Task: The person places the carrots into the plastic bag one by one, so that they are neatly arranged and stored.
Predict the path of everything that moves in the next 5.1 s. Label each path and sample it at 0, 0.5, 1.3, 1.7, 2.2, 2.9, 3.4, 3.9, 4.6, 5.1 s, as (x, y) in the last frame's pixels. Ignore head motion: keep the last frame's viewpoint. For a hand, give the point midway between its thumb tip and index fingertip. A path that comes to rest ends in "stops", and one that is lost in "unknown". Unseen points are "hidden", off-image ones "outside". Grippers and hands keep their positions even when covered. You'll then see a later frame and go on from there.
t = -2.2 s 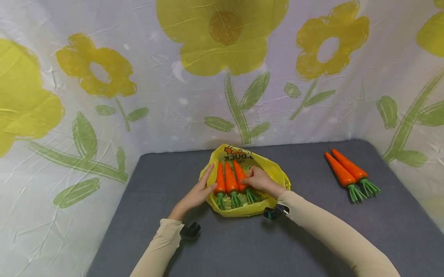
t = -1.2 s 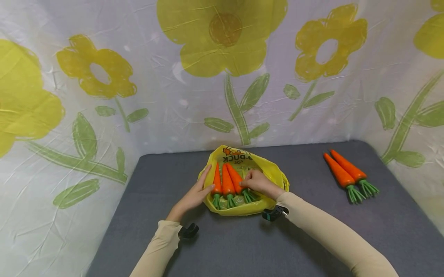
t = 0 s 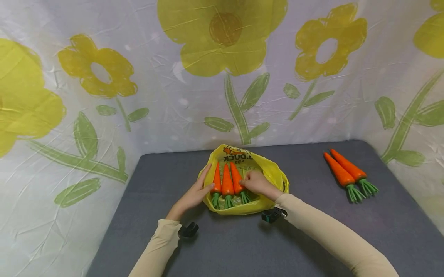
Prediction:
orange toy carrot: (343, 175) (343, 175) (343, 175) (343, 175) (343, 175) (343, 175) (332, 176) stops
right hand: (240, 183) (241, 180) (268, 162) (301, 152) (334, 156) (337, 162) (330, 167) (326, 172) stops

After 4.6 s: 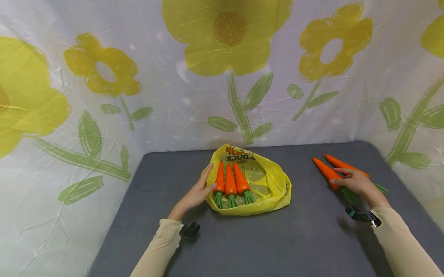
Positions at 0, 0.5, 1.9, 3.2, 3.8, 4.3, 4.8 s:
orange toy carrot: (332, 178) (333, 177) (302, 178) (270, 181) (259, 174) (255, 173) (253, 176)
right hand: (326, 173) (326, 173) (296, 174) (265, 175) (255, 168) (251, 168) (250, 172)

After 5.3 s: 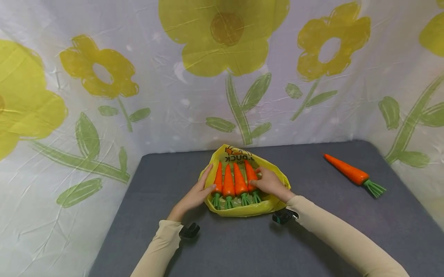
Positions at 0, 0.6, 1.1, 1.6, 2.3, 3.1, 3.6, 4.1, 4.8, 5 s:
right hand: (248, 176) (246, 177) (246, 177) (251, 175) (256, 169) (277, 166) (310, 163) (340, 159) (345, 165) (343, 166)

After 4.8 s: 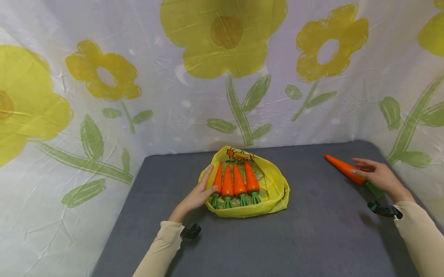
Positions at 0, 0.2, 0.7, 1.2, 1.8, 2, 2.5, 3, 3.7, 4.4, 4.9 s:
orange toy carrot: (354, 174) (354, 174) (353, 175) (352, 175) (351, 176) (350, 176) (335, 169) (315, 170) (289, 185) (277, 187) (269, 182)
right hand: (346, 165) (345, 167) (345, 169) (344, 170) (345, 172) (344, 173) (329, 166) (310, 166) (284, 180) (272, 182) (264, 176)

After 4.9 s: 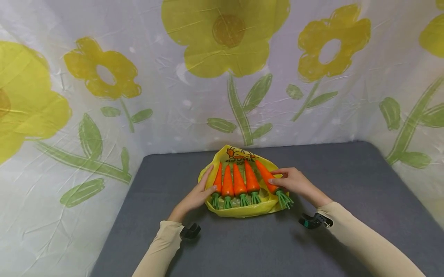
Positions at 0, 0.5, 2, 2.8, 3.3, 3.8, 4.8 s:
orange toy carrot: (271, 182) (263, 178) (261, 176) (261, 176) (261, 177) (262, 178) (264, 180)

